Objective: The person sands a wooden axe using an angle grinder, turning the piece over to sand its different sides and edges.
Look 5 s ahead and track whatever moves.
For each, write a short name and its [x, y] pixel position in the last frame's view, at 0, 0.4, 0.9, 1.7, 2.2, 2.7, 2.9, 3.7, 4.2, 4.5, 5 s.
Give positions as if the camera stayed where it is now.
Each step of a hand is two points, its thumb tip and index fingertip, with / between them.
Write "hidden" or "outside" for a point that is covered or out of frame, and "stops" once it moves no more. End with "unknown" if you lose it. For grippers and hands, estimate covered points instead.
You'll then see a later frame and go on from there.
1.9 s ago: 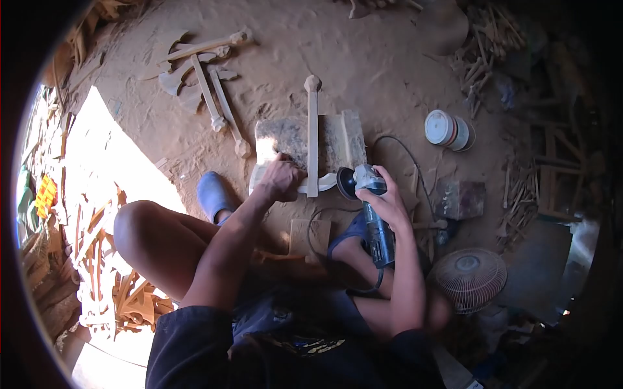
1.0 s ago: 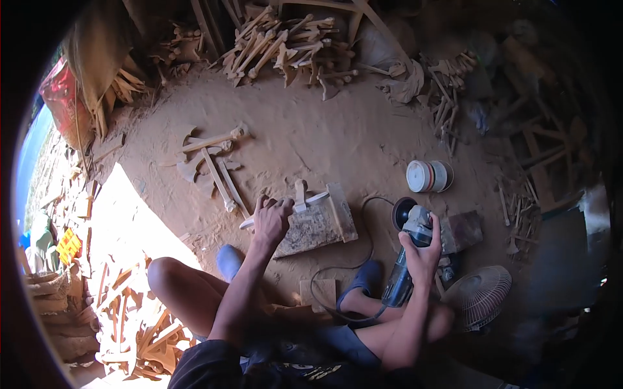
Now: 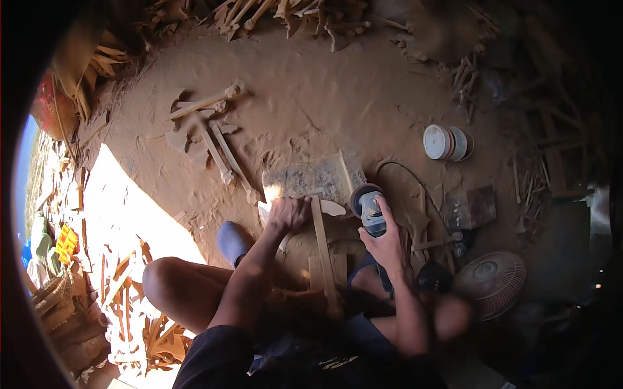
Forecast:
wooden axe with knobbed handle: [321, 236] [322, 233] [321, 231] [322, 234] [321, 233] [322, 231] [319, 221] [314, 238] stops
blue angle grinder: [377, 228] [347, 220] [341, 225] [346, 232] [337, 221] [388, 244] [408, 244] [384, 238] [353, 235] [348, 235] [360, 245]
left hand: [309, 199]/[301, 206] [307, 202]/[303, 201] [307, 202]/[303, 204] [308, 204]/[303, 201] [306, 200]/[300, 208] [308, 196]/[302, 204] [310, 181]/[296, 185] [308, 224]/[303, 205] [306, 224]/[303, 211] stops
right hand: [364, 230]/[378, 195] [335, 222]/[344, 186] [329, 225]/[339, 189] [334, 233]/[348, 198] [326, 218]/[338, 186] [377, 238]/[404, 208] [397, 236]/[427, 204] [381, 221]/[389, 214] [339, 233]/[361, 200] [336, 235]/[357, 200] [345, 241]/[370, 210]

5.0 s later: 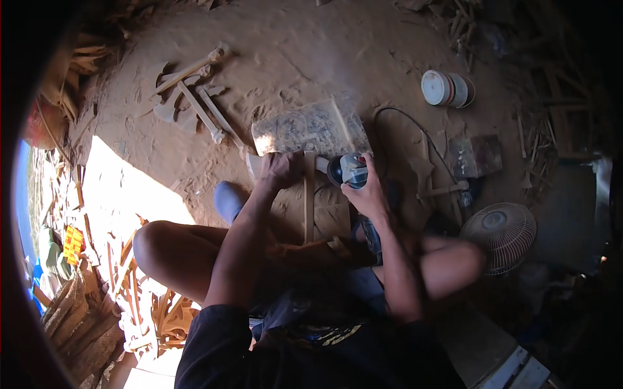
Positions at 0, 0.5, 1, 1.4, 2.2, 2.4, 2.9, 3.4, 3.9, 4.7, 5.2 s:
wooden axe with knobbed handle: [310, 190] [306, 179] [303, 177] [303, 176] [303, 175] [304, 175] [304, 175] [303, 173] [302, 173] [303, 172] [309, 157]
blue angle grinder: [359, 189] [385, 190] [369, 181] [335, 172] [326, 174] [331, 177] [337, 175] [346, 171] [352, 172] [375, 175] [492, 164]
left hand: [301, 170]/[297, 162] [293, 163]/[289, 153] [287, 155]/[282, 147] [290, 161]/[281, 152] [285, 161]/[279, 151] [286, 160]/[280, 151] [286, 162]/[277, 153] [286, 161]/[278, 150] [282, 161]/[278, 150] [286, 158]/[280, 147] [329, 193]/[310, 191]
right hand: [343, 185]/[367, 151] [371, 184]/[399, 154] [358, 183]/[378, 144] [326, 173]/[331, 134] [317, 174]/[323, 136] [323, 176]/[331, 140] [326, 176]/[338, 140] [334, 170]/[348, 135] [337, 168]/[356, 136] [359, 167]/[379, 132] [493, 147]/[523, 129]

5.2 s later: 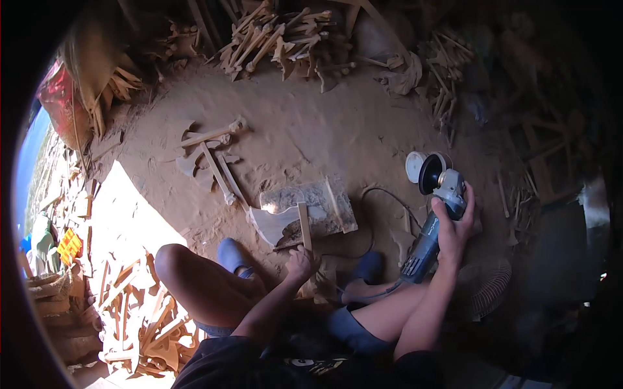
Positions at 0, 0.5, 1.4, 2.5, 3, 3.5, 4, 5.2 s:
wooden axe with knobbed handle: [305, 226] [310, 198] [293, 220] [294, 217] stops
blue angle grinder: [440, 214] [447, 226] [336, 251] [351, 250] [335, 252] [326, 250] [335, 241] [342, 223]
left hand: [319, 257]/[303, 254] [283, 216]/[292, 203] [298, 215]/[286, 189] stops
right hand: [437, 200]/[465, 182] [445, 210]/[469, 199] [327, 254]/[336, 227] [342, 248]/[356, 225] [327, 254]/[338, 229] [318, 253]/[328, 227] [326, 243]/[338, 217] [334, 222]/[345, 201]

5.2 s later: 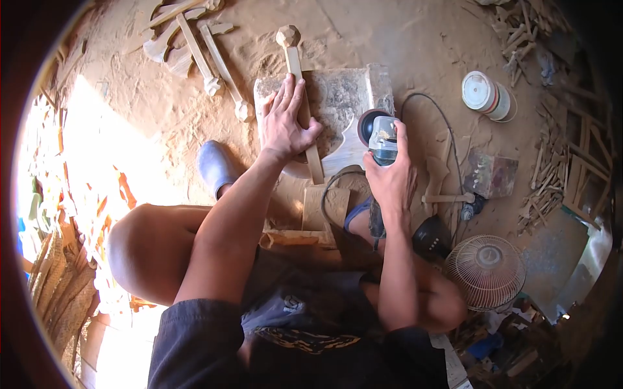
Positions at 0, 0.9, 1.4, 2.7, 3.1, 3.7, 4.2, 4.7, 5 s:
wooden axe with knobbed handle: [305, 122] [305, 124] [307, 126] [341, 123] [326, 129] [333, 129] stops
blue angle grinder: [383, 159] [380, 180] [368, 180] [445, 206] [444, 126] [380, 95] [407, 96] [406, 98] [434, 120]
left hand: [312, 121]/[300, 80] [313, 121]/[300, 79] [313, 121]/[301, 79] [344, 97]/[329, 93] [322, 113]/[313, 108] [323, 115]/[318, 109] stops
right hand: [370, 154]/[396, 125] [366, 174]/[398, 143] [353, 177]/[386, 143] [438, 192]/[475, 176] [427, 113]/[453, 81] [360, 88]/[367, 50] [385, 82]/[401, 52] [387, 83]/[403, 56] [419, 98]/[438, 82]

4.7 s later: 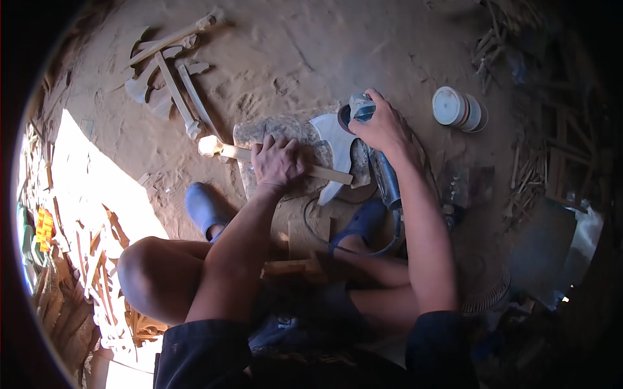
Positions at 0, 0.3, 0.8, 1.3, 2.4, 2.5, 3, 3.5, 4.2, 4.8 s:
wooden axe with knobbed handle: [311, 170] [310, 170] [308, 169] [297, 163] [212, 271] [211, 196] [278, 148] [269, 151] [247, 167] [242, 181]
blue angle grinder: [375, 134] [403, 151] [503, 208] [520, 201] [510, 202] [509, 196] [503, 200] [469, 183] [365, 208] [322, 210]
left hand: [298, 155]/[293, 151] [298, 155]/[294, 152] [299, 157]/[294, 150] [335, 126]/[332, 112] [320, 261]/[370, 252] [308, 212]/[338, 208] [316, 166]/[324, 148] [286, 148]/[276, 129] [264, 113]/[260, 117] [263, 121]/[251, 124]
right hand: [356, 122]/[371, 92] [387, 133]/[406, 112] [500, 194]/[528, 162] [528, 185]/[548, 174] [528, 183]/[552, 170] [524, 179]/[549, 165] [509, 179]/[542, 168] [457, 171]/[497, 133] [347, 208]/[363, 157] [309, 213]/[309, 162]

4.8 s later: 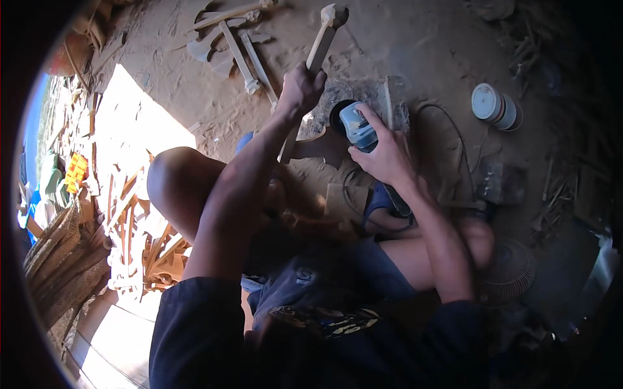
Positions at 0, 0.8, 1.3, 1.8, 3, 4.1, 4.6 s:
wooden axe with knobbed handle: [296, 122] [297, 125] [298, 116] [302, 119] [303, 122] [298, 102] [302, 102]
blue angle grinder: [368, 146] [362, 150] [369, 146] [350, 156] [362, 142] [383, 139] [371, 144]
left hand: [323, 72]/[311, 76] [323, 73]/[310, 77] [313, 65]/[304, 70] [316, 65]/[307, 70] [315, 68]/[304, 72] [299, 46]/[303, 58] [305, 47]/[305, 64]
right hand: [355, 148]/[360, 102] [350, 149]/[354, 107] [355, 150]/[364, 105] [337, 161]/[341, 117] [357, 150]/[350, 108] [372, 151]/[382, 102] [357, 157]/[367, 110]

